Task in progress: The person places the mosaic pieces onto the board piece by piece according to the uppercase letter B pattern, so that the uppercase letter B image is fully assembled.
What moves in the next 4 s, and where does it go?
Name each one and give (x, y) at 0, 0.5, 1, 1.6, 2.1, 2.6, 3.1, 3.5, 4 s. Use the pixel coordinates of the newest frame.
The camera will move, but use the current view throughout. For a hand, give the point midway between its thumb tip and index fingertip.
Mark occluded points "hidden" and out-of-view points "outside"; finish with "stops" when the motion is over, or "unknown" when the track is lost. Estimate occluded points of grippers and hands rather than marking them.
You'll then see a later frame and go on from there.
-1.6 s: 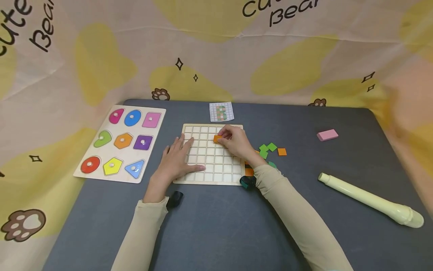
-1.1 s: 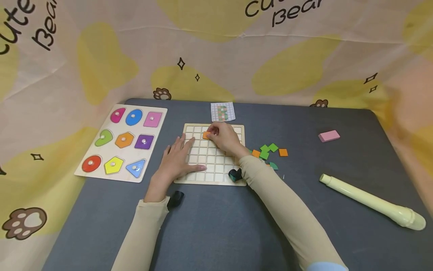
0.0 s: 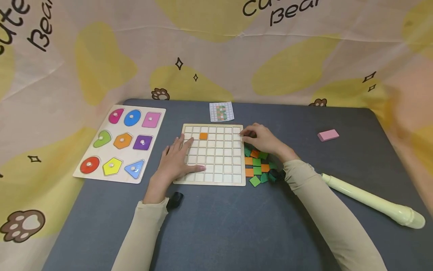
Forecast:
light green square tile: (264, 148) (264, 148) (264, 149) (244, 139) (217, 140) (211, 136) stops
right hand: (238, 137) (260, 150) (260, 150) (242, 138) (215, 139) (209, 134) (213, 136) (232, 139) (246, 149)

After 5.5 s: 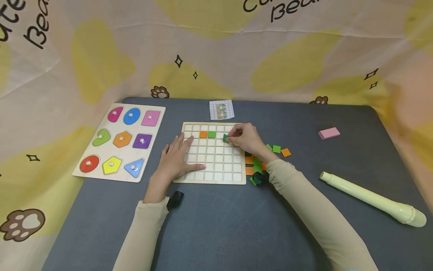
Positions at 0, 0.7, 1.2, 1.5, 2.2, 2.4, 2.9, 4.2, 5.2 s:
light green square tile: (257, 161) (257, 161) (257, 161) (257, 161) (257, 161) (257, 161) (257, 164) (236, 147) (202, 140)
right hand: (225, 138) (219, 135) (216, 133) (218, 135) (236, 143) (244, 143) (256, 159) (233, 147) (199, 140)

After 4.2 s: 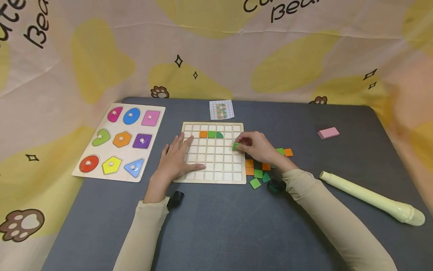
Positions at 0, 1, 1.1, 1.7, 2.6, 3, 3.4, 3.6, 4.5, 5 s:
light green square tile: (236, 147) (202, 140) stops
orange square tile: (251, 150) (251, 150) (251, 150) (251, 150) (251, 150) (248, 146) (249, 141) (241, 138) (223, 140) (219, 142)
right hand: (233, 147) (199, 139) (199, 140) (202, 142) (251, 139) (247, 147) (247, 141) (240, 136) (221, 137) (217, 140)

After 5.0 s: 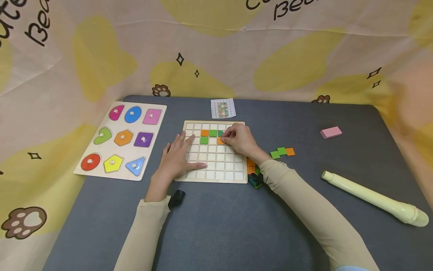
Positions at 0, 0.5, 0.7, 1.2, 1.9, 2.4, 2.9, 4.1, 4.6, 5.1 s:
orange square tile: (250, 163) (250, 163) (250, 163) (251, 162) (239, 150) (212, 147) (203, 148) stops
right hand: (219, 139) (236, 144) (245, 148) (247, 163) (233, 149) (210, 145) (201, 145) (251, 153) (274, 154) (269, 153)

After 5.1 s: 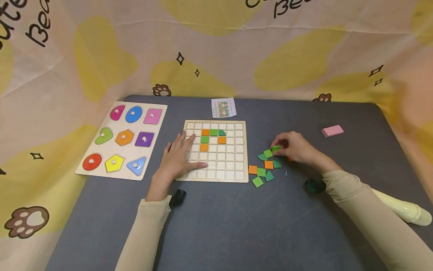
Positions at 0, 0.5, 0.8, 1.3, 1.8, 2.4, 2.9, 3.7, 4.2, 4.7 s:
light green square tile: (276, 148) (244, 144) (226, 147) (214, 147) stops
dark green quarter-circle tile: (262, 157) (262, 157) (262, 157) (262, 157) (262, 157) (262, 157) (262, 157) (263, 157) (255, 153) (238, 145)
right hand: (270, 152) (242, 144) (225, 146) (212, 146) (211, 146) (226, 148) (258, 142) (258, 156) (253, 153) (234, 145)

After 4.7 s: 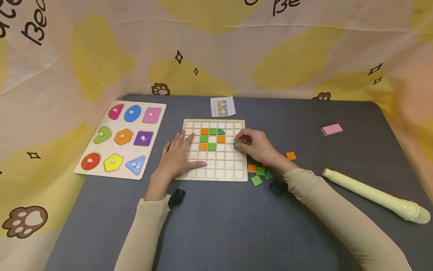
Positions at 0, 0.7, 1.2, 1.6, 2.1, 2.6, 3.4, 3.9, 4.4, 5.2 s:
dark green quarter-circle tile: (237, 144) (220, 147) (219, 147) (220, 147) (220, 147) (220, 147) (220, 147) (220, 147) (220, 147) hidden
light green square tile: (267, 152) (267, 152) (267, 152) (266, 153) (266, 153) (265, 153) (258, 154) (243, 150) (229, 150) (204, 154)
right hand: (233, 144) (218, 145) (218, 145) (232, 145) (255, 150) (259, 155) (255, 154) (240, 149) (226, 149) (204, 153)

